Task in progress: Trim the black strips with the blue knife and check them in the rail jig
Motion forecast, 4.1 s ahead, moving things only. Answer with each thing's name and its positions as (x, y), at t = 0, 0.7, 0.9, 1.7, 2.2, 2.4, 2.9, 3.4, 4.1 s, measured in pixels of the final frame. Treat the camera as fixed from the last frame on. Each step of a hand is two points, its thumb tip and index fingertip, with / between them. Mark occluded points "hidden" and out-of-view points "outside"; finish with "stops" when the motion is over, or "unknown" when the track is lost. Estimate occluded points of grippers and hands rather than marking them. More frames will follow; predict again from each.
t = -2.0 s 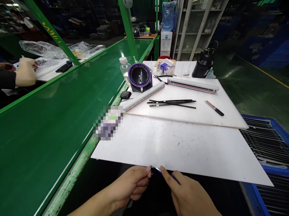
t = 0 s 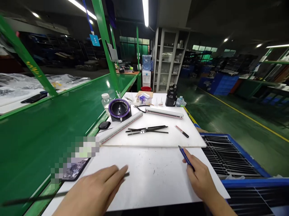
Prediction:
blue utility knife: (187, 160) (180, 160) stops
long white rail jig with red stripe: (120, 127) (120, 127) (120, 127) (124, 125) (120, 128) (114, 130) (155, 132) (155, 131) (155, 130)
thin black strip: (65, 193) (141, 124) (140, 129) (151, 129) (155, 131) stops
left hand: (121, 183)/(128, 171) (171, 129)/(177, 122) (162, 128)/(165, 116) (119, 134)/(120, 126) (105, 139)/(104, 133) (84, 133)/(87, 131) (118, 127)/(128, 128) (121, 129)/(129, 128) (131, 130)/(130, 128)
right hand: (191, 166)/(184, 149) (187, 143)/(183, 141) (176, 126)/(172, 123) (175, 129)/(175, 128) (176, 128)/(176, 128) (177, 129)/(176, 128) (180, 128)/(181, 127) stops

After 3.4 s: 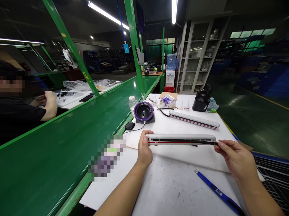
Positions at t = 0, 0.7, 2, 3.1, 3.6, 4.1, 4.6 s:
long white rail jig with red stripe: (181, 139) (181, 138) (203, 147) (187, 138) (188, 138) (180, 136) (181, 141)
thin black strip: (182, 141) (184, 140) (206, 148) (190, 139) (190, 139) (184, 140) (186, 142)
left hand: (146, 134)/(153, 134) (155, 136)/(154, 133) (173, 143)/(171, 140) (161, 134)/(160, 131) (160, 134)/(158, 130) (157, 137)/(155, 131) (158, 149)/(157, 142)
right hand: (219, 143)/(219, 141) (220, 142)/(220, 140) (203, 143)/(197, 139) (231, 139)/(219, 138) (230, 138)/(218, 137) (220, 137)/(213, 140) (211, 141)/(209, 140)

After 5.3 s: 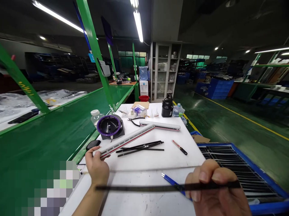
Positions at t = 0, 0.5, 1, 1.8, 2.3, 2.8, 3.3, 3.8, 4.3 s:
thin black strip: (168, 188) hidden hidden (144, 182) (143, 180) (145, 179) (146, 178) (145, 178) (144, 166)
left hand: (99, 151)/(99, 148) (101, 150)/(101, 146) (102, 152)/(103, 147) (151, 168)/(156, 175) (149, 167)/(152, 178) (150, 167)/(152, 181) (150, 167)/(152, 180) (149, 166)/(151, 178) (144, 169)/(147, 162)

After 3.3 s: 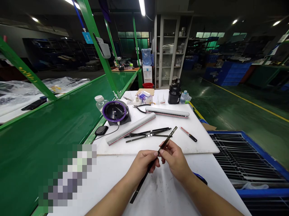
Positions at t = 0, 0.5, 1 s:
thin black strip: (155, 163) (155, 162) (152, 150)
left hand: (159, 152)/(162, 164) (158, 151)/(161, 162) (152, 153)/(155, 147)
right hand: (161, 150)/(161, 148) (161, 148)/(160, 146) (162, 144)/(160, 140)

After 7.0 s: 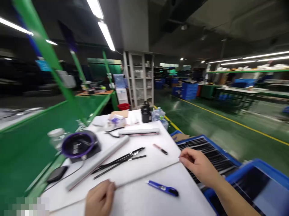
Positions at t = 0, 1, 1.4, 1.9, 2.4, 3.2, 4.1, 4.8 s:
thin black strip: hidden (118, 162) (120, 163) (121, 163) (121, 164) (120, 160) (127, 173) (133, 167)
left hand: (115, 182)/(114, 191) (104, 168)/(108, 169) (111, 171)/(117, 170) (112, 172)/(118, 171) (111, 172)/(114, 171) (109, 175)/(114, 169) (123, 177)/(124, 182) (120, 179)/(121, 185)
right hand: (178, 159)/(179, 162) (129, 174)/(129, 178) (131, 175)/(129, 178) (131, 175)/(129, 178) (131, 177)/(128, 178) (142, 159)/(140, 150) (139, 160)/(137, 155) (150, 150)/(147, 148)

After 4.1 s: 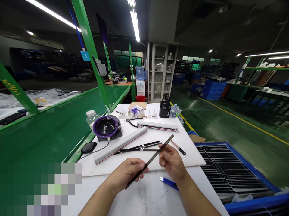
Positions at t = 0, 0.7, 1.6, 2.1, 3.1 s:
thin black strip: (150, 160) (157, 157) (156, 155) (155, 156) (154, 161)
left hand: (146, 163)/(146, 168) (144, 164)/(143, 169) (144, 160)/(141, 165) (144, 162)/(141, 167) (148, 170)/(152, 170)
right hand: (163, 152)/(160, 146) (175, 145)/(171, 142) (173, 145)/(170, 143) (174, 145)/(170, 140) (170, 142)/(166, 144)

